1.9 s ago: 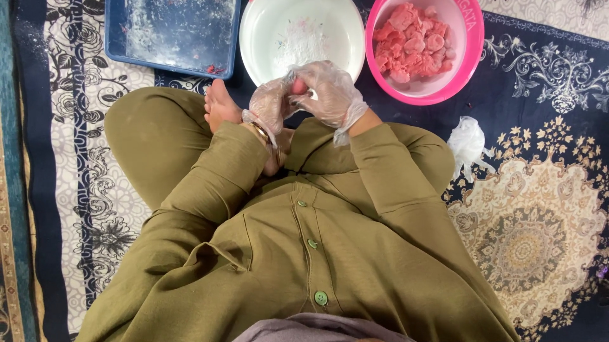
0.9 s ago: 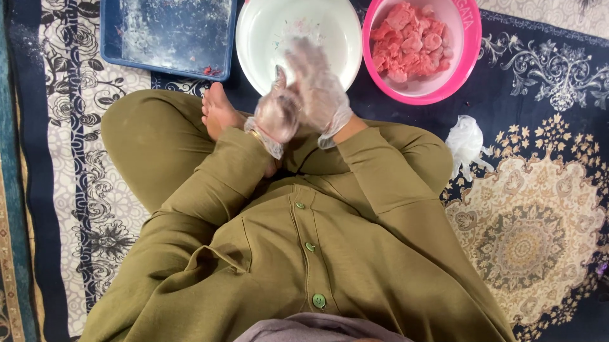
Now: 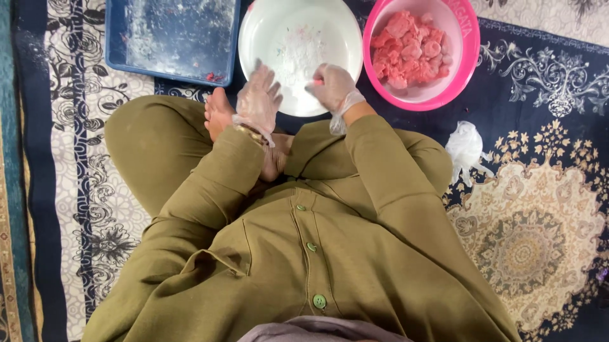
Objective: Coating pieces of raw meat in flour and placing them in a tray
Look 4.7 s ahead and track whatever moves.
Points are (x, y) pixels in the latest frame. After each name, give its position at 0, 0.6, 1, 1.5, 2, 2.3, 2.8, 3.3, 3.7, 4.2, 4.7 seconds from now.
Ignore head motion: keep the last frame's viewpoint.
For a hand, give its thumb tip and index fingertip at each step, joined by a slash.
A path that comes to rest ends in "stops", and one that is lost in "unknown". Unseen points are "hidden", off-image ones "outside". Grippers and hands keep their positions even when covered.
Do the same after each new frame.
small pink meat ball: (317, 83) (289, 71) (288, 74) (287, 77) (269, 75) (261, 74) (277, 76) (298, 80) (294, 73) (298, 78) hidden
left hand: (257, 60)/(267, 67) (269, 77)/(267, 69) (262, 80)/(265, 68) (266, 75)/(264, 66) (262, 80)/(267, 69) (288, 80)/(290, 87) (266, 75)/(267, 69) (304, 78)/(299, 71) (280, 66)/(292, 72) (288, 66)/(291, 79) (274, 62)/(280, 66)
right hand: (302, 83)/(308, 80) (282, 72)/(303, 53) (289, 75)/(304, 53) (283, 78)/(303, 64) (282, 81)/(295, 54) (286, 86)/(292, 83) (279, 89)/(273, 84) (306, 69)/(306, 74) (290, 83)/(285, 66) (295, 81)/(287, 71) (292, 91)/(291, 86)

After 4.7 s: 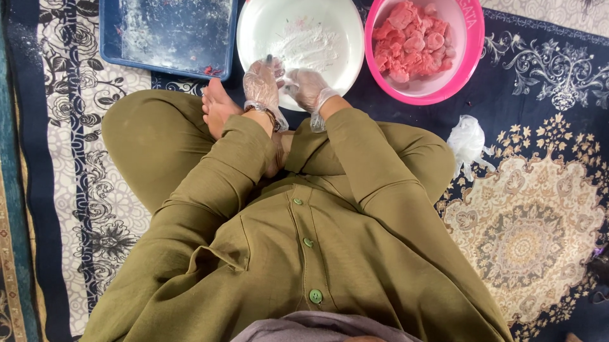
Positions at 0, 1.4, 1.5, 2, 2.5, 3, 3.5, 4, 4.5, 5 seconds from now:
left hand: (268, 54)/(275, 59) (278, 56)/(284, 64) (277, 56)/(283, 64) (277, 57)/(282, 65) (279, 58)/(283, 68) stops
right hand: (286, 85)/(286, 80) (407, 69)/(410, 46) (403, 69)/(411, 46) (400, 68)/(410, 50) (384, 49)/(397, 45) (390, 55)/(396, 53) (382, 52)/(390, 49) (388, 53)/(390, 49) (403, 51)/(412, 52) (391, 61)/(391, 53)

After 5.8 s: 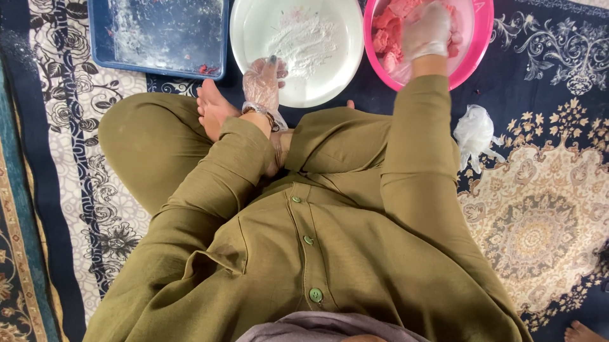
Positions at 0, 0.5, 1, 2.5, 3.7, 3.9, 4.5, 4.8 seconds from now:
flattish pink meat piece: (415, 15) (294, 66) (284, 70) (291, 63) (289, 67) (294, 69) (298, 67) (300, 65)
left hand: (273, 53)/(277, 63) (302, 72)/(298, 45) (294, 68)/(294, 77) (286, 59)/(288, 56) (294, 65)/(290, 72) (298, 71)/(292, 82) (294, 65)/(297, 70) (296, 65)/(296, 69)
right hand: (426, 26)/(439, 41) (299, 80)/(294, 38) (362, 23)/(368, 9) (420, 29)/outside (296, 71)/(287, 61) (306, 78)/(293, 69) (311, 61)/(306, 50) (317, 52)/(314, 39)

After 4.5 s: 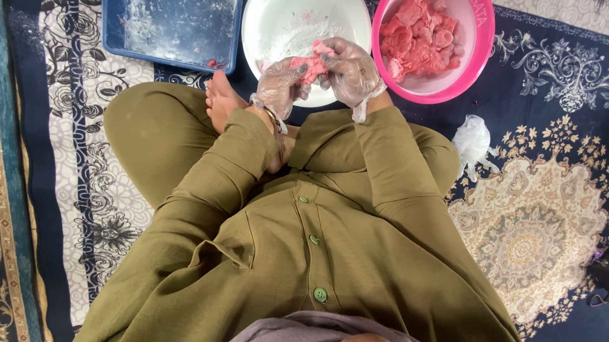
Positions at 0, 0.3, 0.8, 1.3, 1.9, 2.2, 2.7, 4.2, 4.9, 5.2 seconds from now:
flattish pink meat piece: (309, 66) (311, 64) (306, 64) (302, 67) (310, 72) (316, 64) (316, 70) (297, 68) (308, 69) (309, 67)
left hand: (306, 63)/(308, 69) (307, 64)/(307, 68) (310, 66)/(311, 64) (316, 69)/(312, 71) (302, 64)/(310, 74) (294, 66)/(311, 54) (311, 67)/(315, 71) (294, 52)/(295, 58) (299, 57)/(304, 59) (306, 58)/(309, 57)
right hand: (322, 61)/(318, 50) (328, 52)/(326, 40) (322, 66)/(319, 46) (399, 17)/(403, 16) (312, 65)/(312, 69) (330, 59)/(323, 61) (324, 72)/(307, 65) (306, 67)/(295, 55) (311, 59)/(312, 62) (316, 54)/(316, 62)

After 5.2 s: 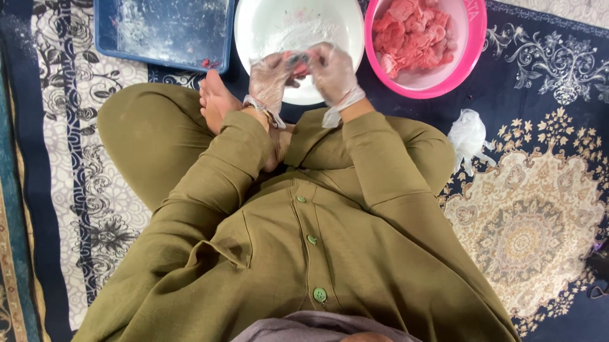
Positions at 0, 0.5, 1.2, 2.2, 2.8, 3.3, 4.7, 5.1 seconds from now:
left hand: (296, 56)/(300, 56) (294, 57)/(299, 59) (296, 71)/(300, 71) (262, 57)/(284, 49) (294, 68)/(289, 52) (307, 69)/(299, 51) (289, 55)/(293, 61) (297, 61)/(296, 66)
right hand: (306, 52)/(307, 61) (312, 62)/(307, 63) (307, 60)/(306, 63) (294, 57)/(287, 61) (295, 74)/(280, 56) (302, 58)/(315, 47) (295, 56)/(294, 63) (303, 54)/(305, 53)

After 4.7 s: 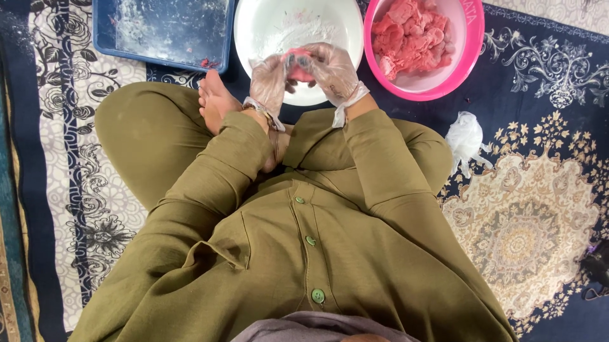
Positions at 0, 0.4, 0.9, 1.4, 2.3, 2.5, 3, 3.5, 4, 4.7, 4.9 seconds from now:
flattish pink meat piece: (300, 66) (299, 65) (296, 65) (304, 68) (303, 72) (301, 64) (288, 59) (289, 67) (299, 60) (289, 71) (296, 75)
left hand: (288, 55)/(292, 61) (296, 60)/(295, 66) (300, 72)/(302, 68) (309, 77)/(310, 79) (293, 58)/(293, 80) (296, 53)/(297, 76) (283, 55)/(278, 63) (301, 65)/(297, 77) (301, 69)/(298, 60) (290, 61)/(285, 77) (294, 70)/(282, 75)
right hand: (294, 56)/(293, 63) (302, 54)/(304, 53) (302, 46)/(298, 50) (298, 66)/(303, 60) (306, 45)/(296, 33) (298, 58)/(303, 62) (288, 69)/(292, 48) (292, 65)/(293, 54) (302, 50)/(299, 56) (290, 75)/(283, 63) (286, 73)/(288, 74)

